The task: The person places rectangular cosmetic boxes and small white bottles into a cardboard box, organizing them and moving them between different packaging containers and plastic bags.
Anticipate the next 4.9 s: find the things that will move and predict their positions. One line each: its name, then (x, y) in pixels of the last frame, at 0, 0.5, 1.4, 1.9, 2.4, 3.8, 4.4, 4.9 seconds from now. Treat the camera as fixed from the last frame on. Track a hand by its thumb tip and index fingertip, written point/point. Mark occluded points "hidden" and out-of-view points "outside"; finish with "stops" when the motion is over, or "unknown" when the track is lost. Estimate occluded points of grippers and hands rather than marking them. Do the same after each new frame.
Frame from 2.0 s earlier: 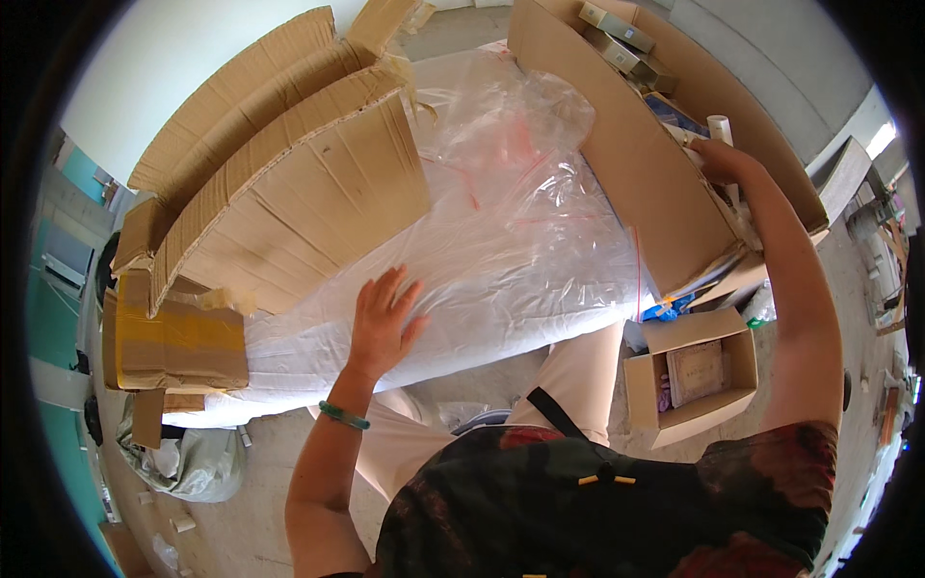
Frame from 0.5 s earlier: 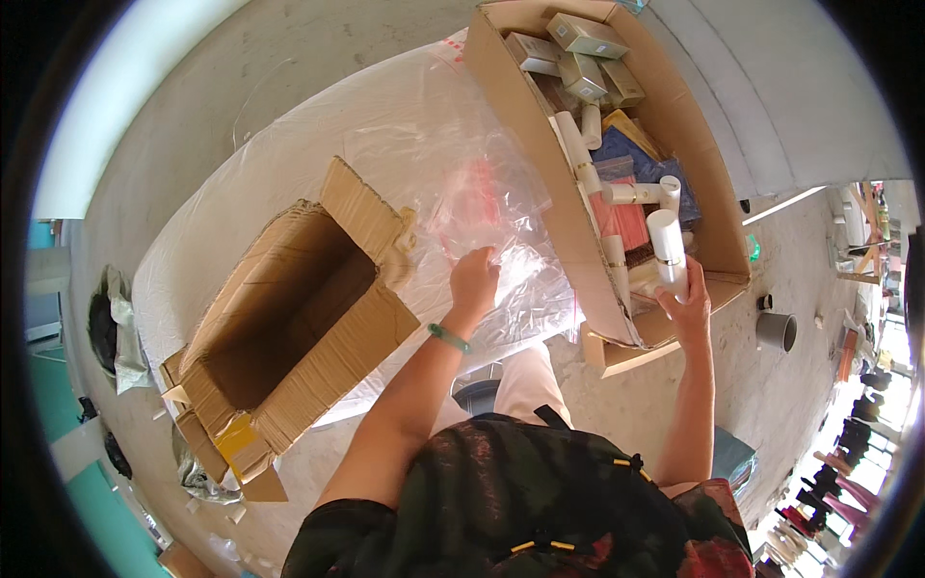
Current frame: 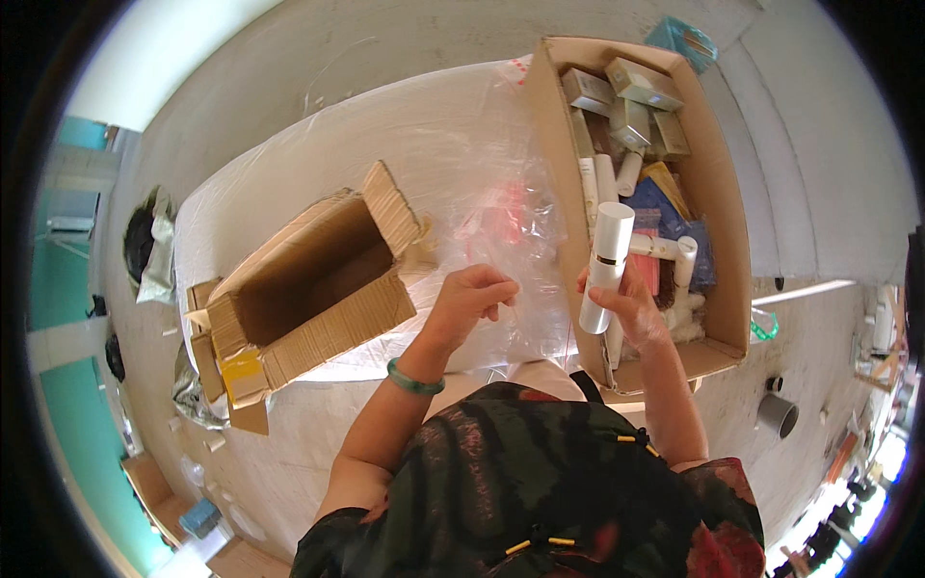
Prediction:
white cosmetic bottle with gold band: (606, 267) (520, 285) (577, 303) (640, 265) (642, 281) stops
clear zip bag with red seal: (529, 306) (490, 299) (529, 296) (529, 308) (522, 315) (502, 321) (507, 315) (502, 309)
left hand: (513, 286)/(511, 291) (505, 299)/(506, 306) (524, 296)/(531, 299) (494, 300)/(499, 299) (512, 294)/(506, 299) (499, 306)/(495, 311) (470, 307)/(484, 291) (471, 302)/(481, 273)
right hand: (590, 292)/(591, 258) (509, 296)/(521, 262) (554, 312)/(559, 273) (624, 247)/(637, 233) (580, 283)/(582, 269) (523, 296)/(518, 302) (542, 305)/(520, 285) (554, 322)/(541, 302)

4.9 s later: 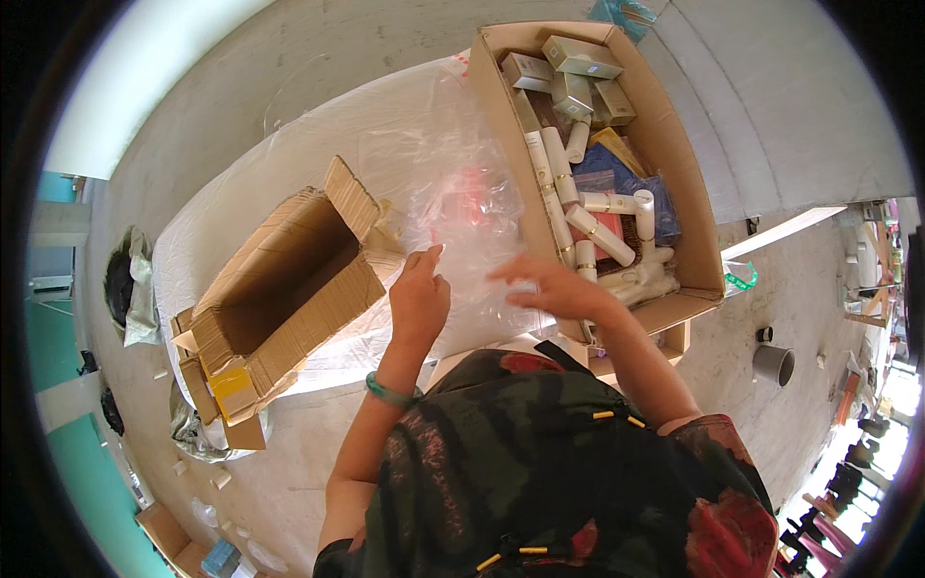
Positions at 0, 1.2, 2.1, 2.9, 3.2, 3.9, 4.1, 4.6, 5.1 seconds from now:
white cosmetic bottle with gold band: (600, 236) (600, 229) (517, 245) (491, 263) (488, 265) (502, 261) (502, 262) (482, 299) (374, 299)
clear zip bag with red seal: (465, 282) (471, 278) (487, 300) (483, 291) (486, 288) (496, 280) (489, 275) (470, 271) (367, 268)
left hand: (435, 279)/(441, 250) (431, 292)/(439, 251) (450, 292)/(460, 256) (460, 292)/(474, 249) (459, 286)/(468, 255) (479, 303)/(463, 257) (453, 285)/(457, 272) (413, 301)/(432, 287) (301, 355)/(229, 290)
right hand: (517, 287)/(503, 270) (605, 222)/(607, 204) (525, 264)/(519, 213) (495, 275)/(485, 239) (496, 281)/(490, 240) (512, 263)/(518, 230) (511, 265)/(515, 232) (490, 316)/(474, 272) (389, 331)/(365, 266)

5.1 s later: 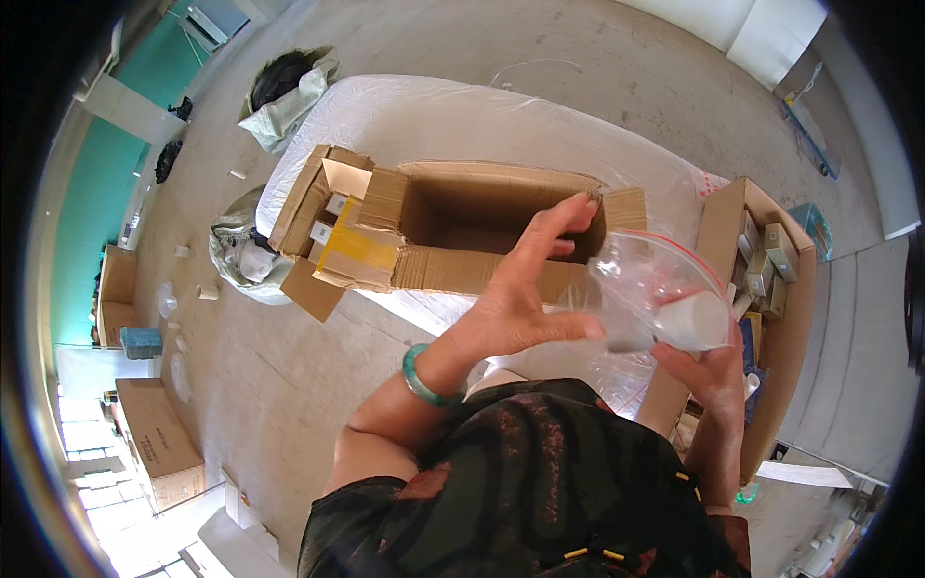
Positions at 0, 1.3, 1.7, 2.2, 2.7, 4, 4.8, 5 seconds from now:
white cosmetic bottle with gold band: (665, 322) (461, 217) (456, 216) (451, 214) (446, 213) (456, 218) stops
clear zip bag with red seal: (650, 293) (461, 216) (457, 215) (452, 214) (447, 213) (459, 220) stops
left hand: (603, 314)/(596, 215) (450, 214)/(460, 197) (454, 219)/(459, 217) (446, 216)/(447, 217) (434, 200)/(443, 187) (633, 362)/(637, 354) (589, 352)/(590, 345) (593, 348)/(594, 341)
right hand: (651, 350)/(669, 296) (488, 243)/(489, 208) (500, 299)/(503, 262) (498, 298)/(501, 263) (520, 284)/(520, 246) (657, 333)/(660, 321) (620, 378)/(621, 372) (623, 374)/(623, 368)

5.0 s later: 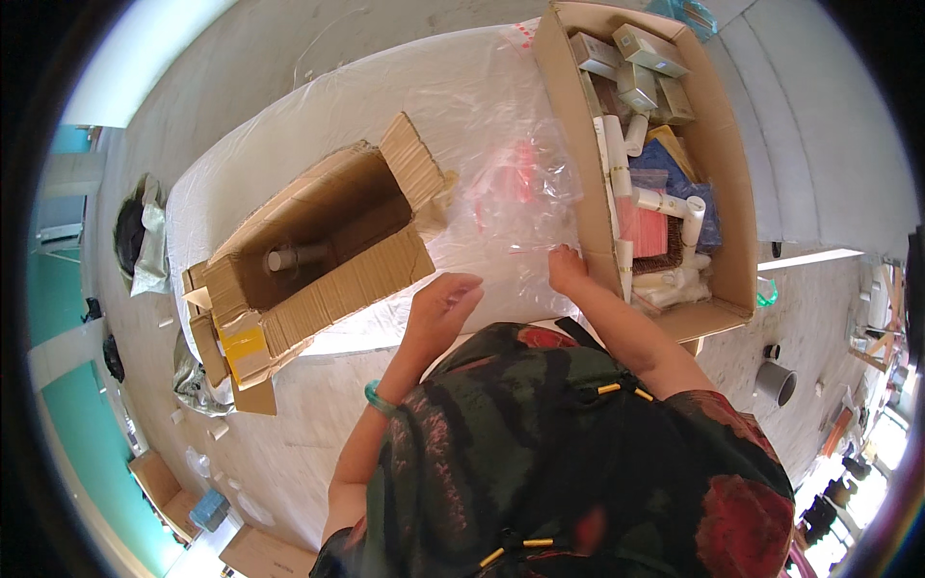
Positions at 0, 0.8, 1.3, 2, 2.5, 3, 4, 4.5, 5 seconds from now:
white cosmetic bottle with gold band: (624, 269) (624, 269) (624, 269) (624, 269) (624, 269) (621, 281) (646, 200) (549, 229) (544, 240)
clear zip bag with red seal: (528, 267) (526, 257) (538, 256) (527, 257) (522, 263) (506, 266) (530, 249) (522, 251) (537, 252)
left hand: (476, 295)/(476, 285) (506, 291)/(502, 278) (526, 259)/(517, 245) (495, 248)/(496, 231) (488, 250)/(489, 232) (489, 256)/(494, 234) (522, 268)/(511, 213) (517, 265)/(501, 211) (526, 278)/(524, 220)
right hand: (559, 267)/(557, 260) (540, 231)/(542, 222) (546, 198)/(549, 182) (565, 251)/(576, 204) (528, 299)/(533, 277) (613, 240)/(626, 218) (693, 190)/(712, 142) (540, 247)/(565, 196) (542, 258)/(552, 211)

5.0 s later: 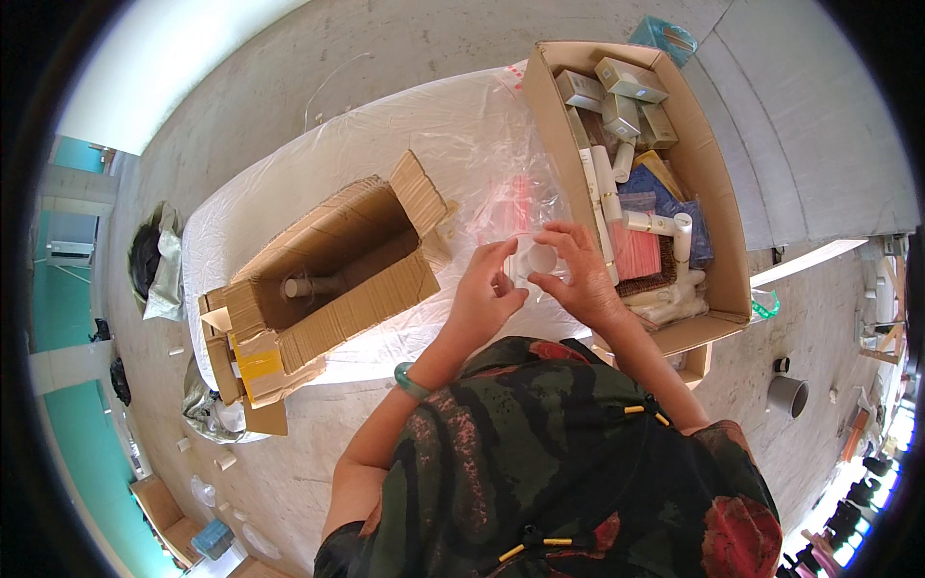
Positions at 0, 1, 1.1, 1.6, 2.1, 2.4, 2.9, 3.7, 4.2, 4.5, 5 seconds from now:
white cosmetic bottle with gold band: (538, 260) (535, 271) (532, 273) (536, 272) (517, 280) (489, 292) (385, 273) (304, 289) (326, 309) (328, 305) (332, 303)
clear zip bag with red seal: (532, 270) (515, 258) (507, 257) (514, 282) (502, 278) (482, 309) (406, 266) (309, 291) (330, 307) (332, 304) (335, 302)
left hand: (523, 295)/(519, 243) (507, 266)/(513, 257) (486, 254)/(507, 260) (476, 255)/(488, 245) (472, 291)/(442, 222) (466, 316)/(456, 259) (391, 313)/(362, 255) (314, 297)/(306, 283) (322, 303)/(326, 293) (314, 296)/(318, 289) (308, 299)/(308, 296)
right hand: (537, 276)/(543, 232) (541, 275)/(549, 230) (544, 277)/(542, 221) (529, 284)/(520, 254) (503, 295)/(502, 261) (486, 321)/(477, 270) (413, 318)/(396, 252) (461, 281)/(446, 243) (460, 283)/(445, 252) (465, 283)/(450, 251) (475, 282)/(461, 250)

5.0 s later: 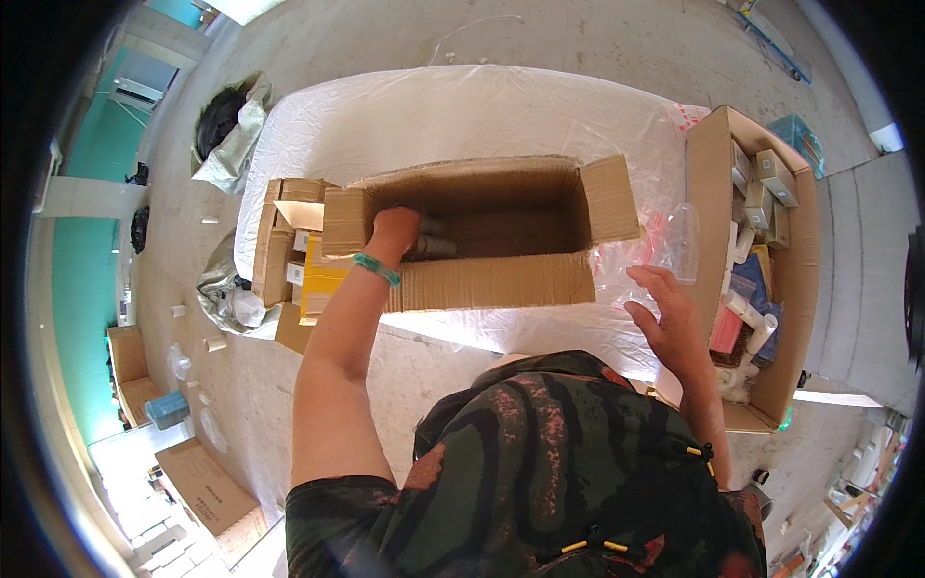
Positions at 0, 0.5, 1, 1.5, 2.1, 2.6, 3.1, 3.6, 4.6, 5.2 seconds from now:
white cosmetic bottle with gold band: hidden hidden hidden hidden (712, 304) (712, 304) (721, 314) (701, 312) hidden (736, 333)
clear zip bag with red seal: hidden hidden hidden hidden hidden hidden hidden (638, 247) (678, 257) (693, 307)
left hand: (406, 231)/(406, 228) (407, 230)/(406, 228) (413, 232)/(412, 226) (405, 225)/(398, 209) (569, 271)/(575, 251) (634, 344)/(639, 328) (655, 336)/(660, 318) (646, 278)/(641, 255) (665, 280)/(661, 267) (667, 335)/(677, 323)
right hand: (631, 307)/(633, 271) (636, 309)/(638, 277) (630, 304)/(633, 274) (644, 297)/(647, 268) (764, 310)/(769, 300) (684, 317)/(696, 306) (698, 325)/(702, 313) (682, 337)/(699, 322) (713, 313)/(704, 304) (703, 300)/(692, 292)

